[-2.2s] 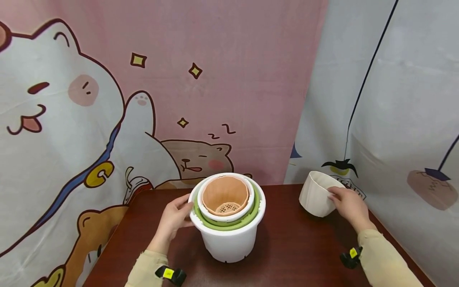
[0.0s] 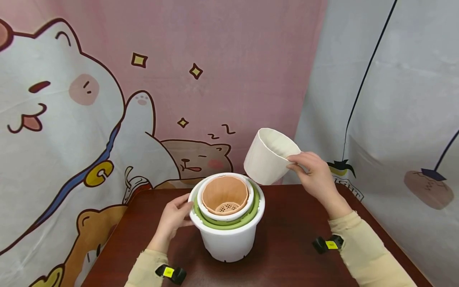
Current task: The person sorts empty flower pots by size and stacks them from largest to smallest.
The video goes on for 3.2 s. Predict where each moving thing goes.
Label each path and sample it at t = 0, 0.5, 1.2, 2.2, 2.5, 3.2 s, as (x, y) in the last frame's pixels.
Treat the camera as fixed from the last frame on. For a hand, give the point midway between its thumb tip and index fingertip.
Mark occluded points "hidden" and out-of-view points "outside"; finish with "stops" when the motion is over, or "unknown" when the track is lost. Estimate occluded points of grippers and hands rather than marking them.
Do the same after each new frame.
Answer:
small cream ribbed flower pot: (270, 156) (250, 158) (228, 172) (223, 186) stops
right hand: (293, 165) (273, 165) (250, 180) (243, 194) (242, 196) (249, 196)

